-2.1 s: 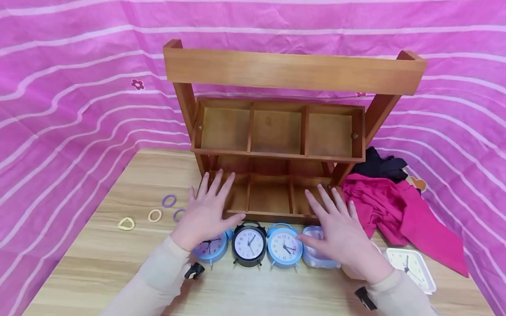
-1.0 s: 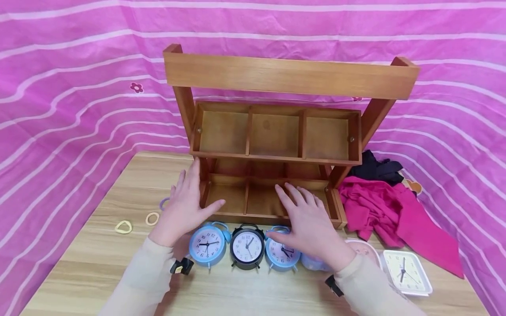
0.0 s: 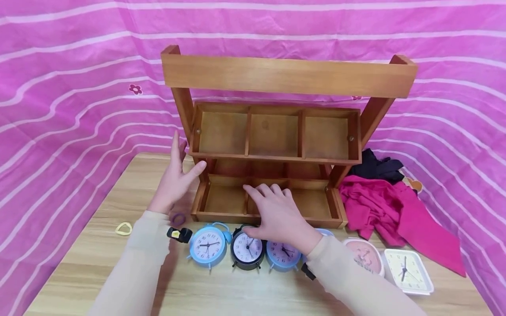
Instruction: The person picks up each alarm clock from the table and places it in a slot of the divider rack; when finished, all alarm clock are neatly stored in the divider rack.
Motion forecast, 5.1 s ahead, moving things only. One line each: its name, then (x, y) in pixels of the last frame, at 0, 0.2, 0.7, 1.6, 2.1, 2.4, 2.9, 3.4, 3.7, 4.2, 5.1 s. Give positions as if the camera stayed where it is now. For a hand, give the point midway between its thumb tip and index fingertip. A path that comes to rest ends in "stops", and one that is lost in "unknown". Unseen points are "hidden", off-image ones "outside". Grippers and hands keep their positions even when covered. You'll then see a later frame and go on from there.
round blue alarm clock: (208, 246) (208, 246) (208, 246) (208, 246) (207, 245) (206, 244) (207, 245) (207, 245) (206, 247) (203, 242) (203, 234)
left hand: (187, 147) (189, 143) (195, 134) stops
right hand: (239, 210) (234, 213) (223, 219) (201, 237) (203, 246) (203, 245) (203, 246) (202, 247) (201, 248) (197, 246) (198, 235)

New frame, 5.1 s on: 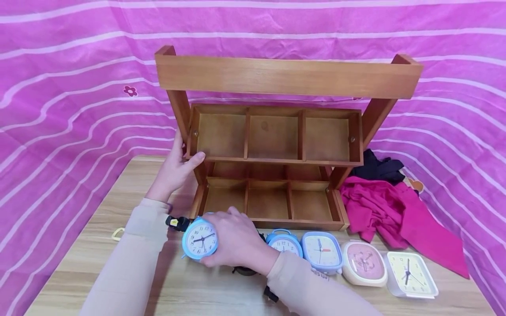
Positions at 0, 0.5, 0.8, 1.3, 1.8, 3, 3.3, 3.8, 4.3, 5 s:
round blue alarm clock: (202, 240) (210, 219) (214, 211) (219, 199) (220, 198) (222, 202) stops
right hand: (196, 241) (207, 220) (210, 212) (216, 199) stops

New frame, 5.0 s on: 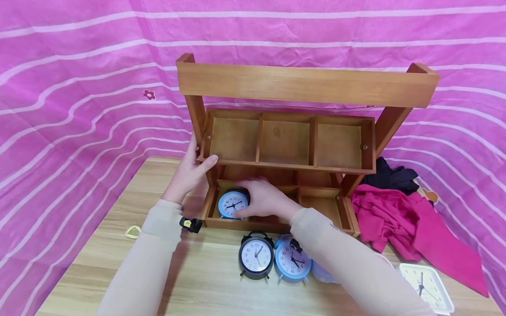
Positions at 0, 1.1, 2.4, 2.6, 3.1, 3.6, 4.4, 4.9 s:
right hand: (229, 202) (237, 233) (247, 258) (248, 259) (248, 259) (248, 258) (248, 255) (248, 252)

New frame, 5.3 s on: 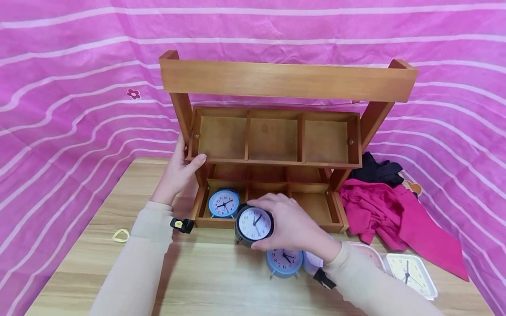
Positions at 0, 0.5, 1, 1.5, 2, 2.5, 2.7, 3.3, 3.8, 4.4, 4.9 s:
round black alarm clock: (255, 224) (261, 206) (265, 199) (265, 200) (265, 202) stops
right hand: (246, 227) (254, 208) (258, 201) (259, 203) (260, 205) (260, 205) (260, 205) (261, 207) (261, 206) (261, 202) (263, 208)

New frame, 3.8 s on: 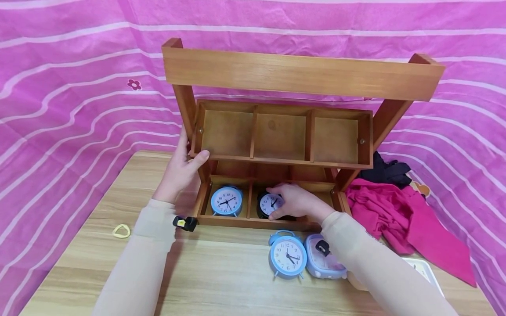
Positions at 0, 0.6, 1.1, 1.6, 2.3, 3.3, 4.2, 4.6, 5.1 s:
right hand: (265, 205) (265, 201) (268, 207) (274, 224) (275, 259) (277, 260) (278, 259) (279, 257) (281, 255)

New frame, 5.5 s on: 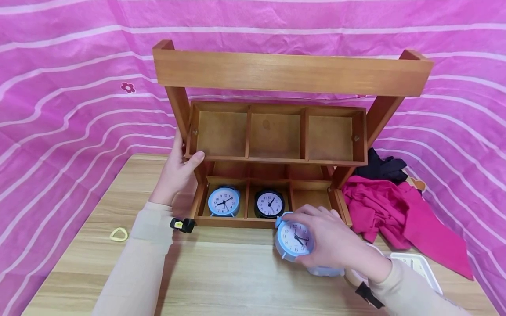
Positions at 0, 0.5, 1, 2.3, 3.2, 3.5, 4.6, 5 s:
round blue alarm clock: (295, 237) (302, 224) (309, 209) (315, 200) (313, 202) stops
right hand: (286, 242) (295, 227) (303, 212) (310, 202) (307, 206) (307, 206) (305, 206) (302, 206)

